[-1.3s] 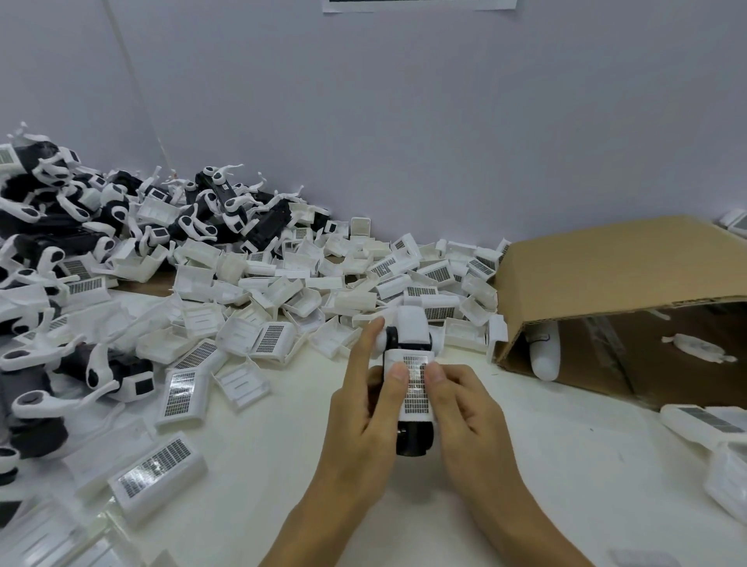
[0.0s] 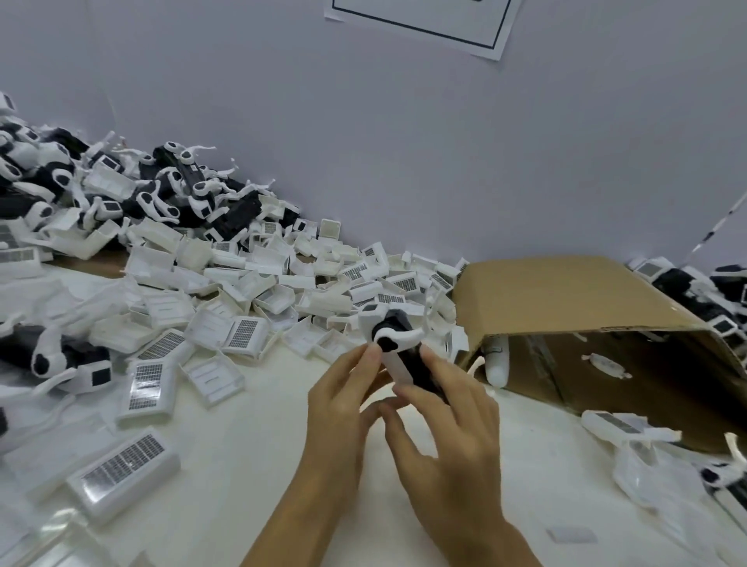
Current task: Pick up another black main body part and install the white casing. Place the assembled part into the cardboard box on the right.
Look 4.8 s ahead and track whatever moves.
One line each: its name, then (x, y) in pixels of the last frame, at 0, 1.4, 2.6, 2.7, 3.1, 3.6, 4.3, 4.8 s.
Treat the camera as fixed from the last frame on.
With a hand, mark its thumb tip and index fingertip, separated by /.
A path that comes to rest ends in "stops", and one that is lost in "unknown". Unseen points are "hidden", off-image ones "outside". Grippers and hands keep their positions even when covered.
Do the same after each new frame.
black toy body with white legs: hidden hidden hidden hidden (391, 343) (393, 352) (390, 371) (387, 378)
left hand: (391, 346)/(400, 346) (394, 392)/(400, 405) unknown
right hand: (394, 410)/(398, 386) (401, 384)/(403, 396) unknown

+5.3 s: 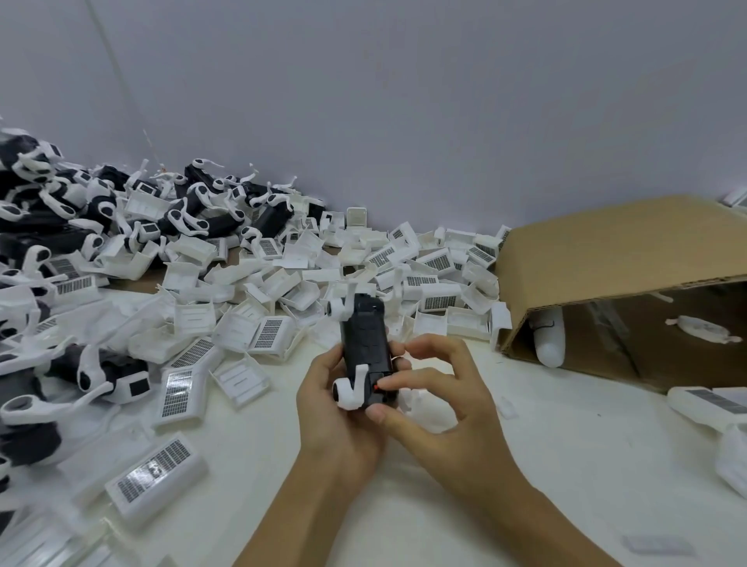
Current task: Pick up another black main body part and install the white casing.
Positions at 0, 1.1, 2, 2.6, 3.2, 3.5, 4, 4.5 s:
black toy body with white legs: (366, 350) (368, 350) (364, 341) (404, 352) (411, 348) (394, 346) (409, 353) (413, 358)
white casing with grid label: hidden hidden (443, 366) (422, 359) (427, 348) (411, 353) (412, 356) (415, 361)
left hand: (356, 340)/(398, 333) (353, 341)/(395, 337) (352, 331)/(367, 312) (402, 343)/(412, 317) (395, 339)/(412, 312) (407, 341)/(408, 318) (412, 339)/(416, 317) (416, 347)/(422, 323)
right hand: (368, 418)/(378, 383) (374, 410)/(374, 393) (419, 361)/(429, 370) (433, 346)/(417, 341) (403, 360)/(433, 320) (403, 376)/(411, 320) (433, 351)/(420, 338) (436, 347)/(405, 360)

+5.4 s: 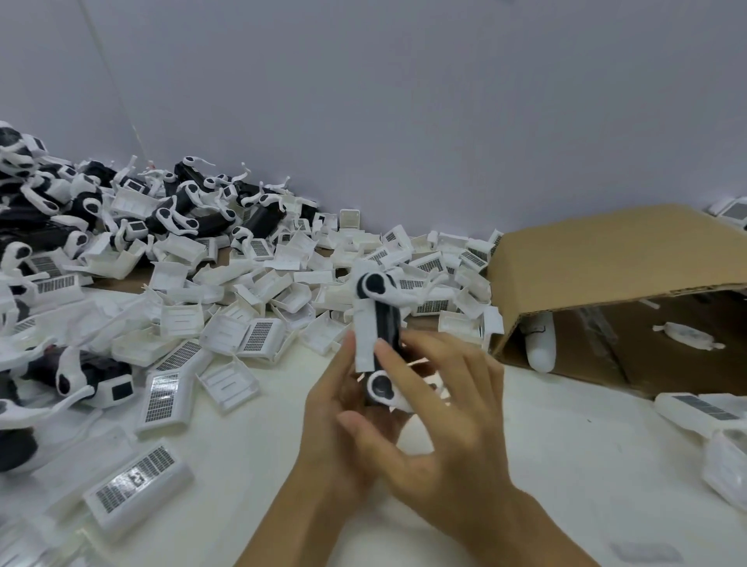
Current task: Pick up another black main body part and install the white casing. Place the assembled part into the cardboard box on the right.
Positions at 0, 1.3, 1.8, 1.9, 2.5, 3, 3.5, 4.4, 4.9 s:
black toy body with white legs: (264, 220) (264, 220) (264, 220) (264, 220) (268, 209) (387, 276) (440, 379) (428, 371) (403, 369)
left hand: (365, 331)/(407, 334) (425, 380)/(429, 379) (404, 377)/(418, 389) (379, 358)/(395, 372) (284, 210)/(266, 174) (368, 290)/(390, 247) (452, 444)/(420, 393) (452, 402)/(386, 376) (422, 394)/(424, 358)
right hand: (354, 398)/(385, 341) (577, 312)/(576, 297) (415, 367)/(410, 358) (419, 366)/(414, 355) unknown

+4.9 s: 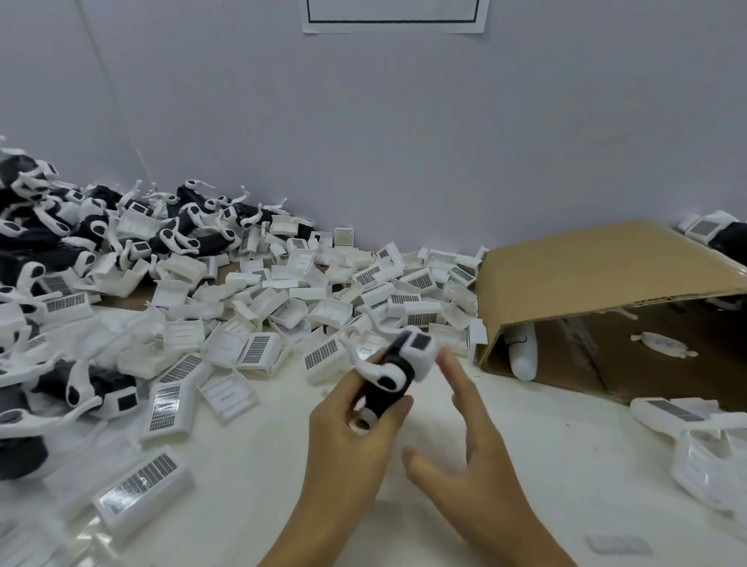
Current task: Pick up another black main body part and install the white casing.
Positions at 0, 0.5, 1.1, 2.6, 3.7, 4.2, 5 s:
black toy body with white legs: (391, 376) (430, 409) (382, 373) (383, 382) (423, 388) (431, 379) (414, 399)
white casing with grid label: (323, 354) (323, 354) (323, 354) (323, 354) (334, 385) (394, 372) (408, 403)
left hand: (409, 399)/(409, 366) (418, 433)/(424, 388) (382, 358)/(401, 361) (361, 371)/(409, 384) (346, 396)/(334, 376) (408, 391)/(382, 343) (403, 368)/(426, 380)
right hand: (398, 456)/(430, 348) (410, 433)/(436, 373) (458, 410)/(442, 363) (378, 454)/(388, 432) (419, 409)/(420, 371) (442, 391)/(425, 358) (432, 389)/(408, 378)

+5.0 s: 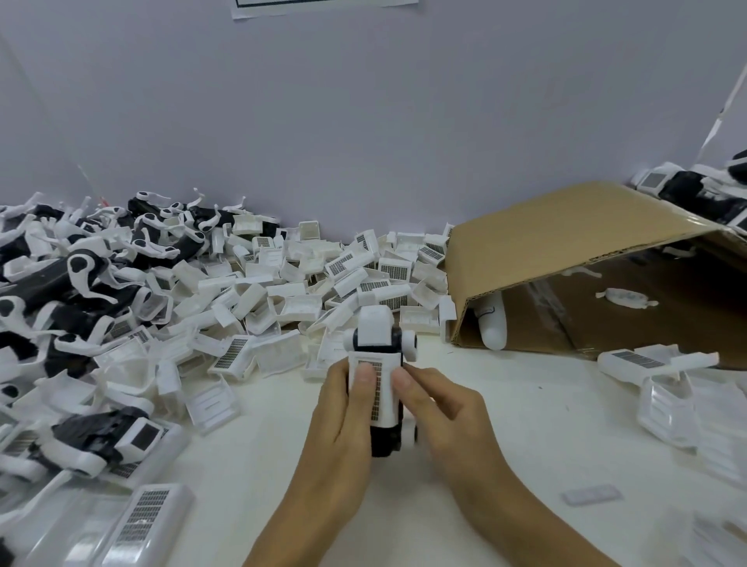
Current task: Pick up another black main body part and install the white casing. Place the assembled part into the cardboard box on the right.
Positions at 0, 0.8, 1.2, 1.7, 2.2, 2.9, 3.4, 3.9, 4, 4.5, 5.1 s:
black toy body with white legs: (379, 383) (400, 387) (454, 346) (442, 406) outside hidden hidden hidden hidden hidden hidden
white casing with grid label: (372, 388) (401, 391) (459, 336) (434, 409) hidden hidden hidden hidden hidden hidden hidden
black toy body with white legs: (47, 282) (47, 282) (47, 282) (47, 282) (47, 282) (47, 282) (63, 260) (375, 361) (379, 360) (350, 341) (362, 343)
left hand: (363, 353)/(390, 362) (389, 379)/(390, 359) (318, 356)/(350, 382) (332, 361)/(350, 380) (345, 367)/(355, 382) (331, 341)/(339, 344) (91, 267)/(66, 234) (353, 288)/(383, 334) (353, 335)/(393, 349) (345, 331)/(365, 331) (373, 343)/(379, 333)
right hand: (395, 371)/(373, 363) (405, 374)/(392, 363) (472, 354)/(453, 327) (423, 399)/(464, 385) (734, 205)/(723, 213) (390, 364)/(382, 376) (391, 357)/(386, 370) (379, 360)/(403, 324) (395, 347)/(401, 341) (335, 404)/(378, 328) (353, 396)/(370, 355)

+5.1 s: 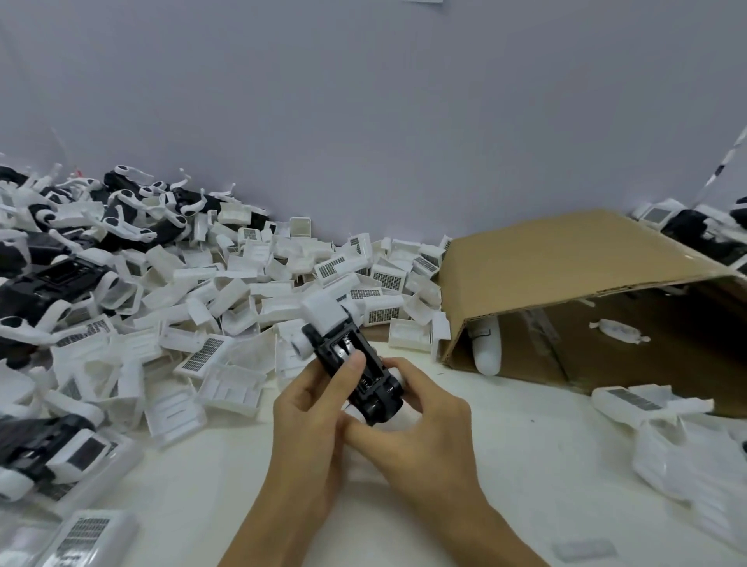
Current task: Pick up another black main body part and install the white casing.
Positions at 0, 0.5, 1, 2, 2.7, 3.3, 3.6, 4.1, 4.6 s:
black toy body with white legs: (351, 361) (387, 379) (384, 385) (324, 368) (322, 366) (389, 358) (393, 356) (366, 372) (377, 371)
white casing with grid label: (231, 389) (231, 389) (231, 389) (231, 389) (231, 389) (255, 357) (305, 355) (335, 365) (370, 381)
left hand: (365, 363)/(369, 350) (372, 400)/(391, 342) (378, 409)/(364, 369) (320, 358)/(360, 359) (312, 361)/(352, 361) (260, 417)/(265, 365) (309, 345)/(292, 322) (320, 349)/(336, 336) (371, 374)/(368, 351)
right hand: (336, 421)/(358, 373) (342, 409)/(387, 337) (395, 363)/(389, 359) (323, 428)/(333, 418) (316, 432)/(327, 412) (392, 354)/(377, 351) (392, 353)/(379, 344) (370, 366)/(349, 353) (378, 361)/(361, 351)

